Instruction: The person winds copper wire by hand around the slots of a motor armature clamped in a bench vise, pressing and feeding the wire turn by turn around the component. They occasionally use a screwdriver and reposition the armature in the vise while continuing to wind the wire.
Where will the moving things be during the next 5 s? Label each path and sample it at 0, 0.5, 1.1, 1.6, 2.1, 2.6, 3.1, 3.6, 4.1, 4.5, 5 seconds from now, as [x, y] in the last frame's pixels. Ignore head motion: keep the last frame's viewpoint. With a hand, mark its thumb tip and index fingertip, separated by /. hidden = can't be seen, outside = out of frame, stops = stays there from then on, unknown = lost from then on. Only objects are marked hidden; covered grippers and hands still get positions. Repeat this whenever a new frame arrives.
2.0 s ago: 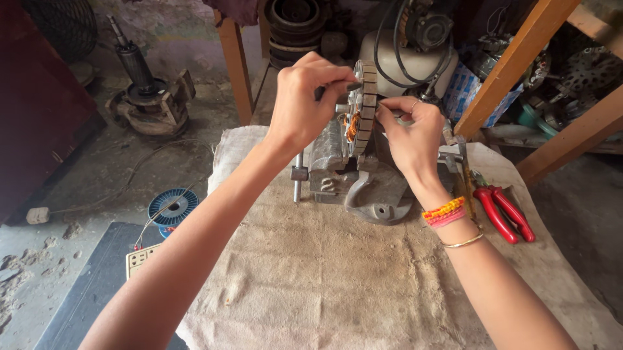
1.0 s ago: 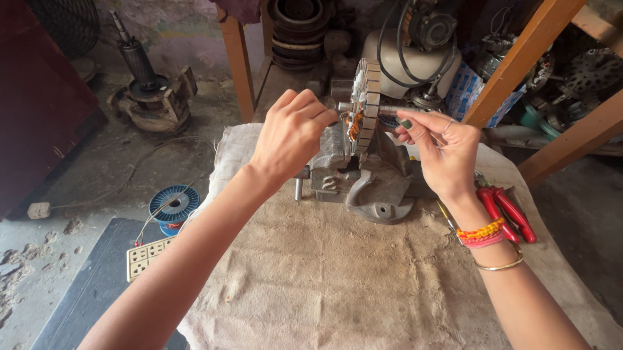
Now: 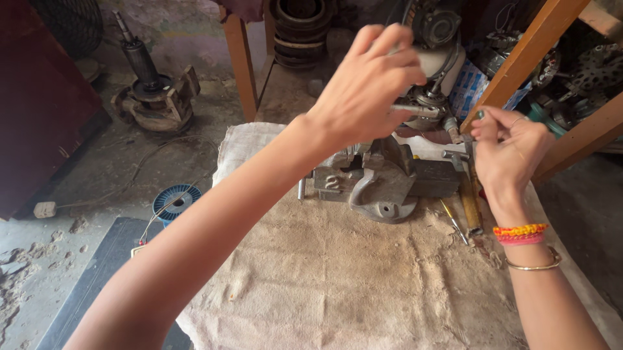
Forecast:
thin copper wire: [438, 117] [417, 95] [417, 89] [394, 99] [384, 105] [382, 112] [394, 116] [429, 117] [410, 94] [412, 84] [381, 93]
left hand: [401, 111]/[416, 83] [399, 97]/[403, 91] [387, 84]/[391, 75] [347, 92]/[350, 84] [329, 101]/[334, 97] [329, 113]/[336, 110] [341, 123]/[351, 109] [397, 115]/[402, 85] [391, 82]/[401, 78] [396, 73]/[406, 68] [351, 85]/[358, 77]
right hand: [487, 113]/[482, 106] [447, 109]/[486, 87] [391, 109]/[390, 104] [391, 104]/[387, 97] [397, 112]/[394, 93] [412, 108]/[407, 96] [437, 121]/[433, 118] [470, 110]/[479, 113] [414, 115]/[436, 76] [389, 103]/[391, 92] [386, 105]/[389, 99]

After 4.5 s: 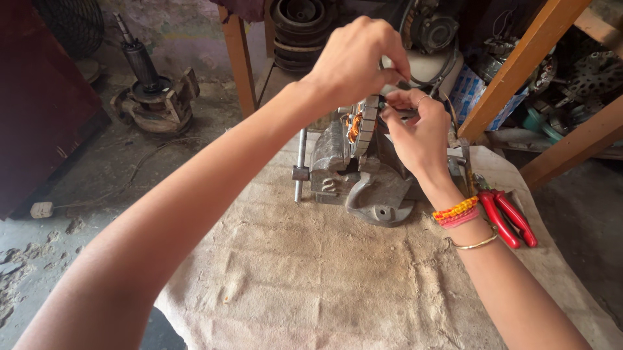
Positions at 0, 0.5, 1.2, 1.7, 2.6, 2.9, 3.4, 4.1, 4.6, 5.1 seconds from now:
thin copper wire: [409, 88] [378, 97] [360, 131] [382, 118] [422, 120] [415, 102] [412, 97] [377, 100] [358, 121] [381, 117]
left hand: [393, 78]/[403, 72] [349, 89]/[355, 81] [326, 119]/[332, 114] [340, 124]/[347, 116] [390, 119]/[392, 95] [397, 100]/[403, 91] [399, 93]/[410, 79] [346, 92]/[347, 84] [335, 114]/[337, 111] [342, 112]/[341, 108]
right hand: [386, 107]/[389, 97] [384, 109]/[386, 103] [376, 155]/[373, 129] [422, 117]/[411, 120] [469, 105]/[456, 111] [446, 91]/[437, 89] [381, 113]/[404, 88] [383, 114]/[391, 98] [376, 135]/[373, 119] [413, 117]/[409, 112]

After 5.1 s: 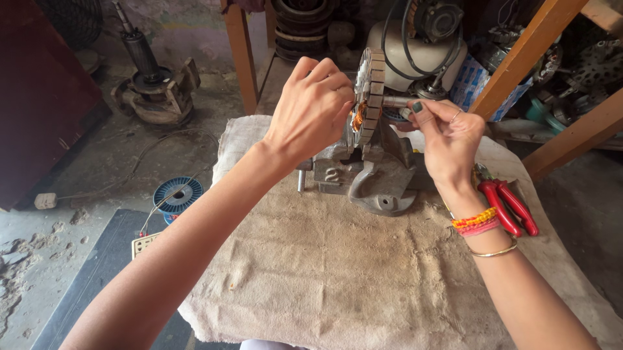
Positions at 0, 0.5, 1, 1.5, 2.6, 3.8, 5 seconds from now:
thin copper wire: [385, 107] [412, 120] [422, 97] [409, 82] [364, 114] [406, 109] [380, 89]
left hand: [345, 102]/[344, 98] [367, 95]/[363, 71] [400, 90]/[409, 87] [402, 70]/[413, 61] [339, 108]/[346, 102] [383, 91]/[384, 67] [366, 81]/[374, 73]
right hand: [416, 107]/[412, 102] [448, 121]/[446, 116] [448, 93]/[447, 81] [388, 97]/[387, 95] [377, 135]/[377, 106] [439, 102]/[439, 98] [390, 104]/[390, 93]

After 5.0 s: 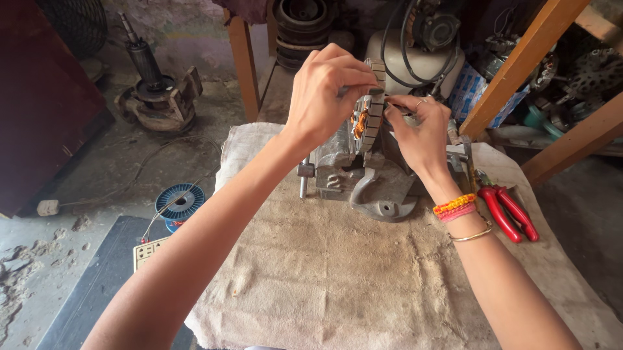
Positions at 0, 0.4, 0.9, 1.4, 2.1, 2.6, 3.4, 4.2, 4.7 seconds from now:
thin copper wire: [380, 97] [361, 114] [365, 126] [375, 128] [389, 120] [429, 117] [411, 92] [374, 101] [360, 128]
left hand: [366, 89]/[374, 81] [329, 102]/[335, 94] [334, 106]/[338, 102] [332, 114]/[337, 111] [342, 115]/[350, 112] [394, 112]/[404, 97] [406, 87]/[418, 74] [359, 89]/[366, 79] [324, 103]/[328, 93]
right hand: [390, 112]/[389, 101] [399, 113]/[398, 90] [385, 146]/[379, 130] [408, 141]/[388, 135] [442, 135]/[423, 125] [485, 120]/[461, 110] [394, 101]/[398, 111] [377, 112]/[384, 107] [388, 118]/[394, 93]

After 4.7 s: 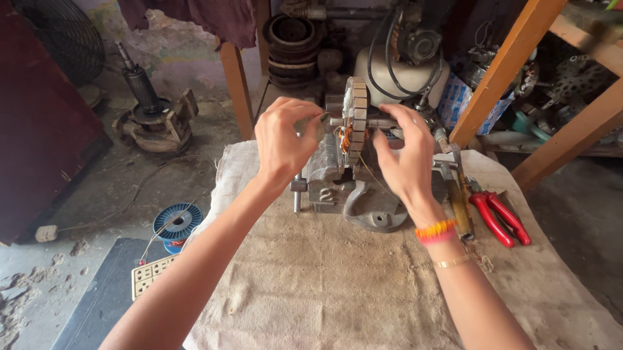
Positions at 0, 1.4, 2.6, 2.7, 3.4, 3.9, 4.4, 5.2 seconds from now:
thin copper wire: [350, 141] [425, 134] [369, 110] [368, 112] [344, 137] [350, 143] [376, 135] [412, 139]
left hand: [315, 118]/[318, 109] [386, 137]/[391, 116] [355, 111]/[365, 99] [352, 111]/[363, 100] [309, 128]/[316, 123] [310, 129]/[317, 123] [317, 135]/[324, 130] [376, 130]/[378, 111]
right hand: [377, 130]/[381, 106] [472, 133]/[466, 128] [374, 132]/[378, 123] [373, 132]/[377, 122] [362, 170]/[373, 133] [380, 162]/[374, 144] [404, 140]/[399, 129] [457, 135]/[452, 135]

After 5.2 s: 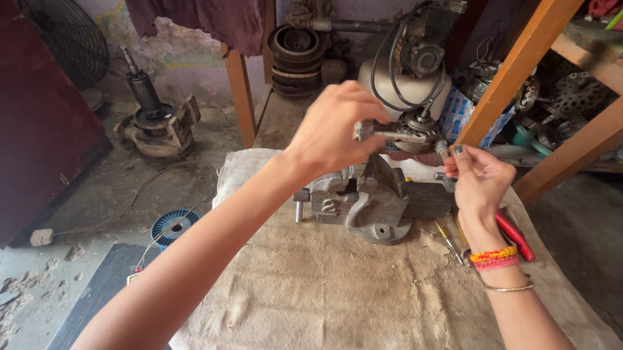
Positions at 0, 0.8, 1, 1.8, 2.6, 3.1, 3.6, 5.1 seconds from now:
thin copper wire: [414, 151] [401, 118] [401, 112] [363, 127] [374, 143] [405, 153] [403, 125] [360, 144]
left hand: [379, 141]/[382, 123] [397, 111]/[406, 101] [402, 100]/[406, 92] [334, 124]/[342, 114] [319, 144]/[329, 136] [355, 124]/[357, 109] [386, 126]/[396, 116] [325, 140]/[330, 134]
right hand: [459, 148]/[453, 147] [413, 140]/[376, 131] [385, 151]/[377, 125] [369, 139]/[370, 130] [399, 150]/[389, 141] [458, 155]/[448, 155] [433, 133]/[441, 109] [366, 165]/[370, 135]

